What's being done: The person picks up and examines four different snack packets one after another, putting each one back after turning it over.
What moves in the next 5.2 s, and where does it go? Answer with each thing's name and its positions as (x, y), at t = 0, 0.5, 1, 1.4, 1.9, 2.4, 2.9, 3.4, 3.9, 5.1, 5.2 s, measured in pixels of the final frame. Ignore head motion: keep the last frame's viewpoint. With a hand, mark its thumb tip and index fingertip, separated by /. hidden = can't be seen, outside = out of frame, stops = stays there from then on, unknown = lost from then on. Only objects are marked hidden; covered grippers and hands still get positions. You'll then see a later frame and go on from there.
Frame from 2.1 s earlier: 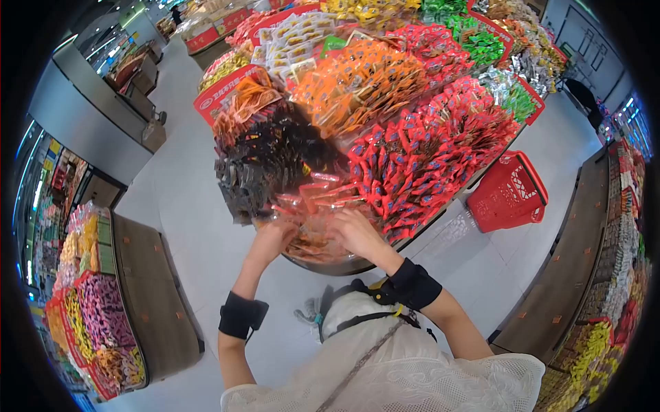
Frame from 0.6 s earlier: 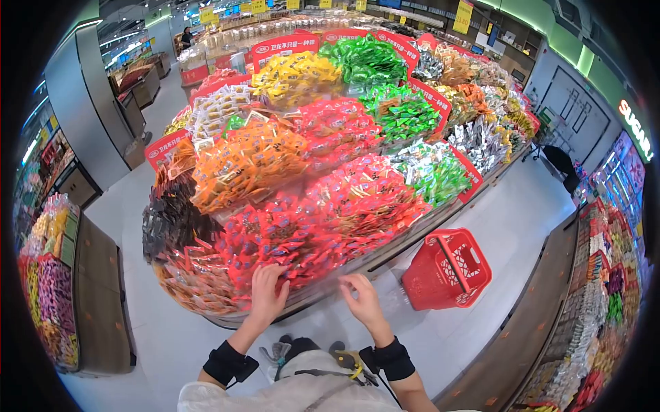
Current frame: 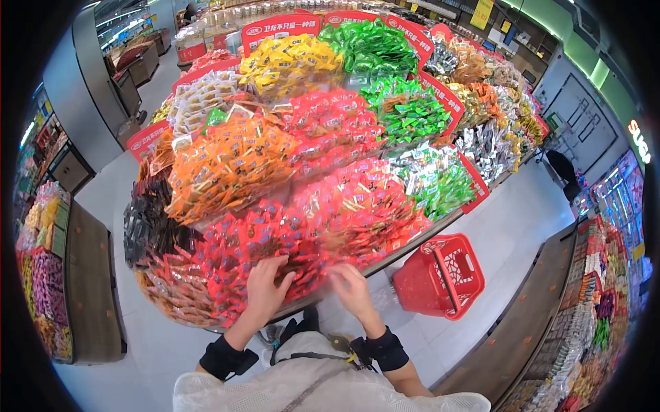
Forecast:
clear packet of orange lotus root snack: (394, 101) (394, 101) (394, 101) (392, 102) (400, 136) (401, 214) (377, 200) (373, 200) (371, 204) (291, 284) (274, 302)
left hand: (291, 275)/(285, 259) (284, 268)/(281, 256) (307, 247)/(305, 235) (347, 236)/(346, 224) (370, 206)/(368, 188) (386, 217)/(380, 205) (368, 214)/(360, 207) (361, 217)/(358, 214) (359, 221)/(358, 217) (285, 308)/(284, 305) (268, 327)/(269, 322)
right hand: (333, 277)/(330, 270) (372, 198)/(369, 193) (404, 94)/(402, 87) (397, 96)/(397, 93) (408, 121)/(407, 124) (392, 194)/(392, 196) (394, 179)/(384, 183) (386, 184)/(383, 184) (381, 187)/(380, 190) (296, 261)/(293, 262) (278, 281)/(277, 282)

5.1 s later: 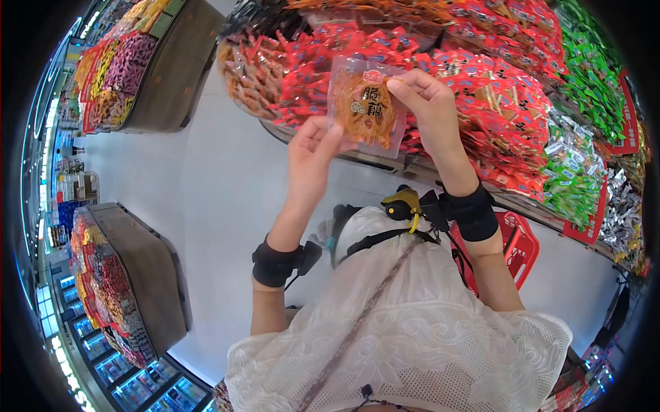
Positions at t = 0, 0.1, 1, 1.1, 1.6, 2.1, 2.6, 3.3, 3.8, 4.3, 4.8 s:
clear packet of orange lotus root snack: (367, 106) (321, 115) (174, 177) (170, 174) (170, 119) (192, 84) (220, 52) (222, 49) (206, 40) (209, 43) (211, 44)
left hand: (337, 127)/(341, 124) (301, 135)/(307, 132) (188, 187)/(192, 182) (187, 185)/(191, 175) (187, 132)/(189, 126) (203, 97)/(209, 90) (218, 54)/(219, 46) (226, 52)/(228, 49) (215, 61)/(217, 57) stops
right hand: (392, 84)/(388, 85) (353, 90)/(351, 92) (197, 154)/(200, 152) (190, 153)/(193, 152) (187, 112)/(188, 107) (215, 90)/(218, 82) (240, 65)/(245, 59) (236, 68)/(243, 61) (224, 52)/(230, 45) (228, 52)/(230, 49) (233, 52)/(235, 51)

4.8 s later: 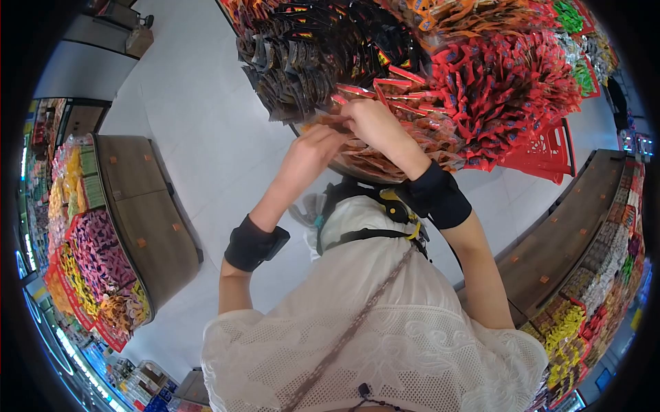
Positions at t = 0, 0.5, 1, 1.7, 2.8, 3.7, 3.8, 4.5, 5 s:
clear packet of orange lotus root snack: (332, 122) (358, 131) (358, 131) hidden hidden hidden hidden hidden hidden
left hand: (338, 145)/(343, 139) (339, 141)/(343, 134) (332, 134)/(335, 125) (327, 135)/(336, 128) (333, 123)/(325, 122) (345, 132)/(344, 124) (348, 131)/(346, 124) (389, 129)/(391, 118) (460, 147)/(463, 135)
right hand: (350, 121)/(347, 119) (379, 114)/(379, 113) (390, 135)/(391, 133) (370, 136)/(373, 130) (368, 135)/(373, 136) (412, 137)/(417, 132) (417, 138)/(423, 133) (454, 136)/(458, 133) (508, 159)/(510, 156)

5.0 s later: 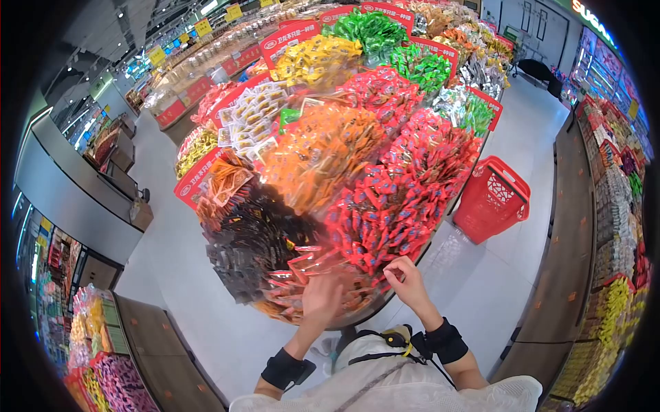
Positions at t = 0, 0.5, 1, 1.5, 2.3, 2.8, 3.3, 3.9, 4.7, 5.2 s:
left hand: (341, 287)/(338, 278) (399, 272)/(391, 257) (426, 249)/(424, 234) (434, 206)/(432, 194) (442, 184)/(440, 175) (446, 168)/(442, 161) (430, 146)/(425, 142) (428, 146)/(425, 141) (429, 148)/(426, 150) (429, 147)/(427, 142)
right hand: (387, 273)/(389, 269) (457, 267)/(457, 265) (464, 240)/(464, 237) (460, 159)/(460, 157) (429, 134)/(428, 132) (430, 139)/(427, 139) (432, 131)/(428, 134) (438, 130)/(436, 128) (436, 131)/(435, 130) (438, 120)/(437, 121)

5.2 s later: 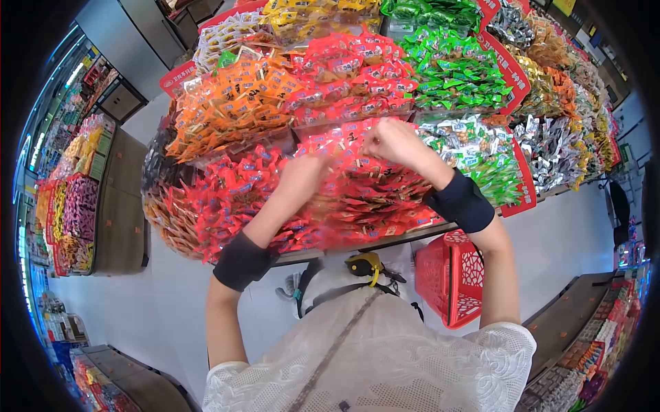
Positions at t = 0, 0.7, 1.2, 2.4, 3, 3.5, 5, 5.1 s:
left hand: (325, 174)/(329, 166) (322, 192)/(325, 182) (352, 176)/(346, 155) (353, 178)/(350, 159) (354, 150)/(351, 145) (318, 142)/(316, 138) (357, 133)/(357, 132) (357, 133)/(357, 132)
right hand: (372, 148)/(374, 147) (401, 164)/(400, 162) (361, 149)/(363, 144) (412, 128)/(412, 127) (401, 152)/(408, 148) (400, 135)/(399, 131) stops

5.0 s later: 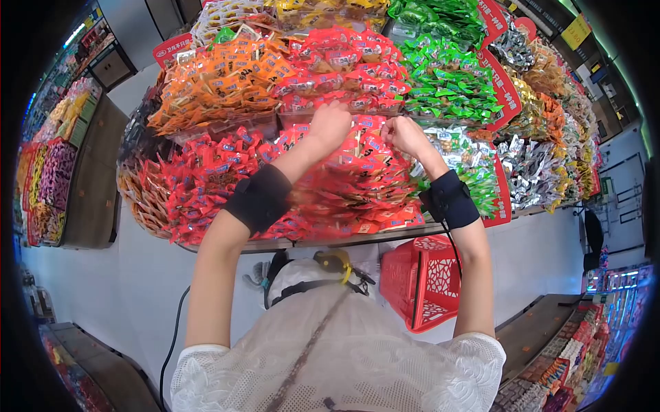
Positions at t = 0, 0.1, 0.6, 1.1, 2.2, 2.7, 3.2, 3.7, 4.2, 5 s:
left hand: (343, 127)/(343, 126) (343, 127)/(343, 126) (315, 139)/(312, 129) (281, 177)/(279, 170) (312, 215)/(316, 211) (313, 213)/(318, 207) (319, 193)/(322, 192) (321, 182)/(321, 177) (317, 198)/(320, 198) (316, 198)/(318, 197)
right hand: (388, 135)/(388, 135) (387, 135)/(387, 134) (409, 157)/(409, 157) (396, 159)/(400, 159) (409, 208)/(408, 205) (407, 193)/(408, 188) (402, 194)/(403, 189) (398, 191)/(401, 187) (390, 182)/(394, 181) (387, 179)/(391, 181)

